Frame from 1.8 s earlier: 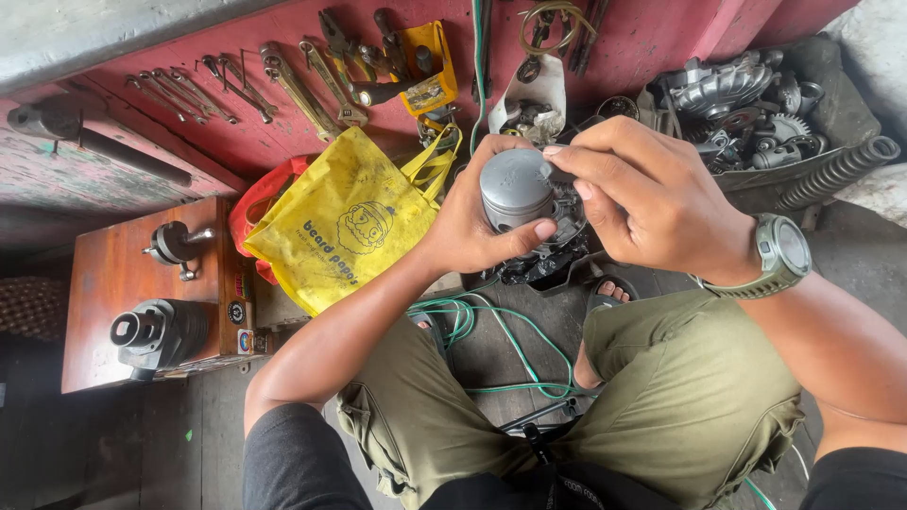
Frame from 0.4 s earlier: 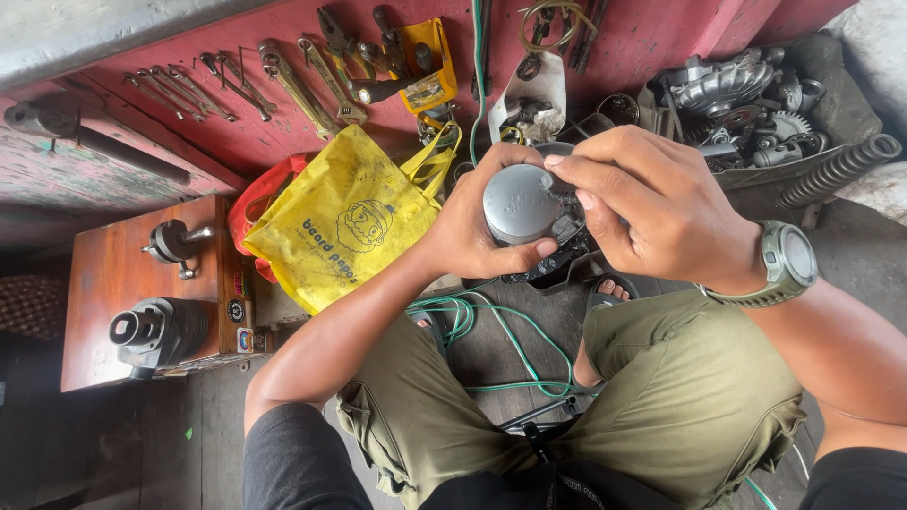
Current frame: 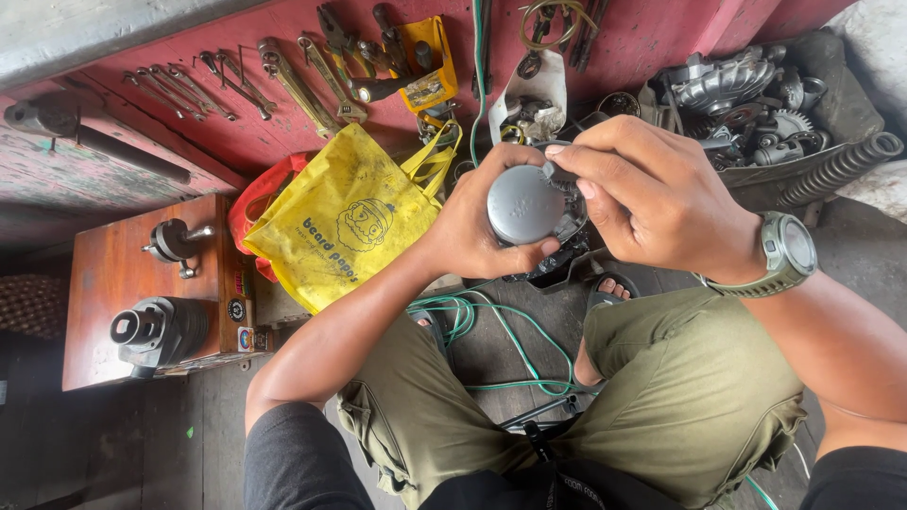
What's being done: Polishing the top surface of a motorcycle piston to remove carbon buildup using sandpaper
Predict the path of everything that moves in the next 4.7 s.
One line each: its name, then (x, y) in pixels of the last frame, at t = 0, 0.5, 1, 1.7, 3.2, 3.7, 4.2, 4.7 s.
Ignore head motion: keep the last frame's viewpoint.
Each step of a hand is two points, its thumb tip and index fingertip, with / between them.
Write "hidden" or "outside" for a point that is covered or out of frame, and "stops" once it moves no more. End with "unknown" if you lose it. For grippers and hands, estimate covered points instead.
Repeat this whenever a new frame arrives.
grey metal piston: (524, 204) (546, 229) (537, 232) (521, 184) (539, 226) stops
flat grey sanding strip: (558, 173) (709, 141) (684, 159) (701, 151) (704, 154) (702, 152) (694, 157) (688, 159)
left hand: (553, 245)/(541, 166) (553, 256)/(546, 185) (558, 251)/(544, 199) (542, 220)/(529, 155) (556, 241)/(541, 184) (560, 247)/(545, 190) stops
right hand: (590, 174)/(556, 153) (582, 185)/(547, 168) (559, 218)/(520, 204) (566, 211)/(532, 196) (560, 203)/(532, 189) (562, 212)/(531, 196) (559, 222)/(528, 208) (549, 227)/(524, 215)

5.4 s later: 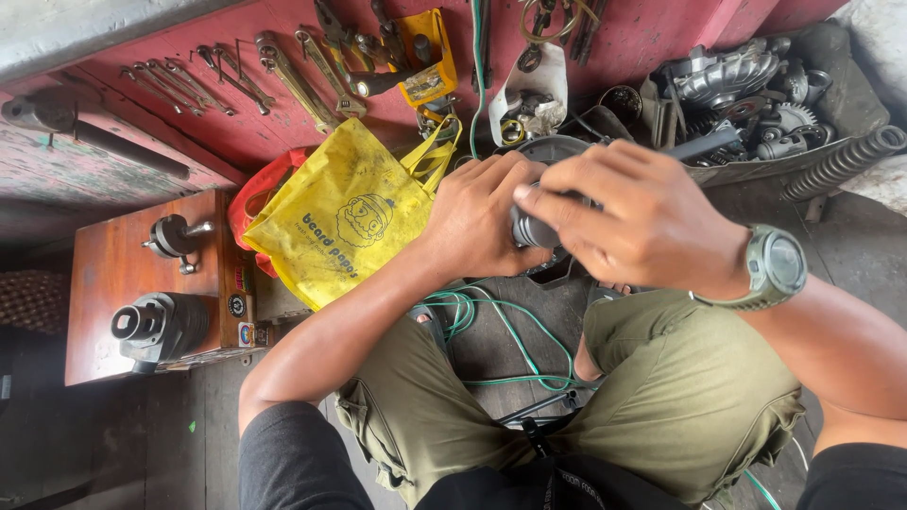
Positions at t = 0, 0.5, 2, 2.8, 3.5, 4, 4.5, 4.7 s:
flat grey sanding strip: (696, 147) (692, 152) (690, 159) (713, 146) (689, 166) (686, 169) (692, 164) (710, 147)
right hand: (552, 211)/(526, 194) (550, 218)/(522, 198) (545, 232)/(521, 213) (563, 200)/(530, 183) (546, 240)/(518, 226) (544, 243)/(513, 229) (545, 240)/(518, 223) (555, 210)/(529, 189)

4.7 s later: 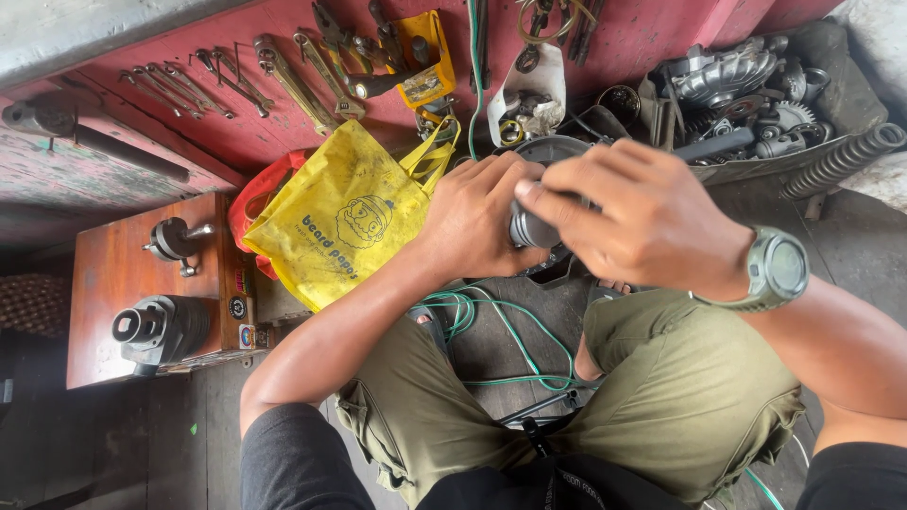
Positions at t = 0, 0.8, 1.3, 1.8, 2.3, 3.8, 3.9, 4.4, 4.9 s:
right hand: (552, 210)/(526, 190) (544, 225)/(522, 205) (547, 226)/(522, 206) (549, 213)/(526, 192) (565, 199)/(528, 183) (561, 190)/(534, 171) (559, 206)/(531, 185) (564, 193)/(537, 173) (562, 191)/(535, 173)

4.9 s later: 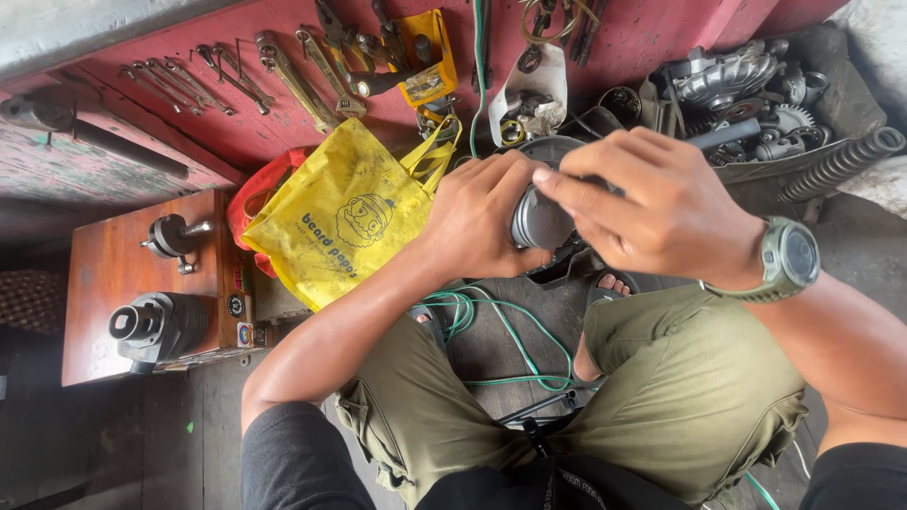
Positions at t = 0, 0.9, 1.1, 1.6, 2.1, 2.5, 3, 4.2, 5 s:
flat grey sanding strip: (716, 136) (715, 129) (702, 150) (704, 145) (703, 145) (715, 120) (715, 104) (690, 110) (666, 79)
right hand: (567, 192)/(541, 174) (570, 181)/(544, 168) (551, 222)/(530, 205) (559, 217)/(534, 197) (559, 214)/(534, 195) (574, 180)/(549, 161) (574, 171)/(551, 156) (567, 216)/(527, 210) (595, 168)/(548, 170)

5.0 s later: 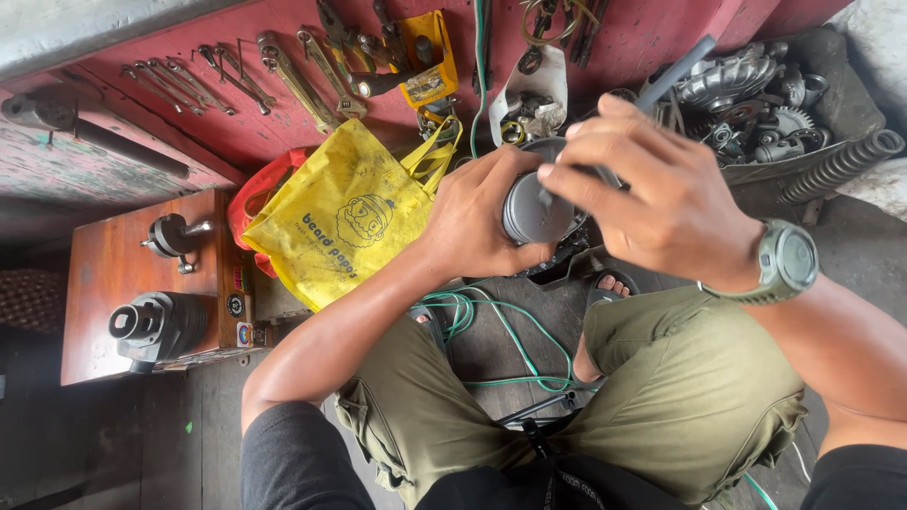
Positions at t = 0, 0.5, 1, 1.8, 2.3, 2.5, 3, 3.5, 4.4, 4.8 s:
flat grey sanding strip: (666, 79) (656, 92) (648, 98) (659, 92) (659, 97) (679, 78) (661, 89) (648, 94) stops
right hand: (596, 168)/(549, 170) (584, 187)/(541, 188) (580, 197)/(535, 201) (581, 195)/(542, 191) (581, 202)/(540, 198) (604, 162)/(556, 164) (587, 191)/(542, 189) stops

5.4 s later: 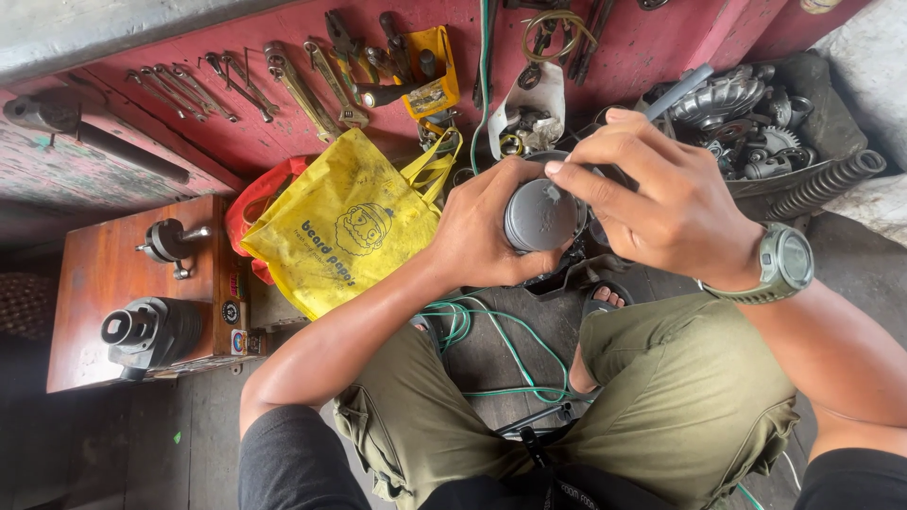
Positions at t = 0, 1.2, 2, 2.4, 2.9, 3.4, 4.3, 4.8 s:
flat grey sanding strip: (670, 95) (664, 101) (652, 114) (651, 117) (654, 112) (671, 98) (668, 103) (661, 112)
right hand: (604, 168)/(557, 162) (593, 185)/(549, 177) (584, 207)/(543, 202) (583, 214)/(543, 208) (590, 196)/(546, 192) (597, 171)/(561, 163) (596, 177)/(559, 170) (587, 202)/(546, 191)

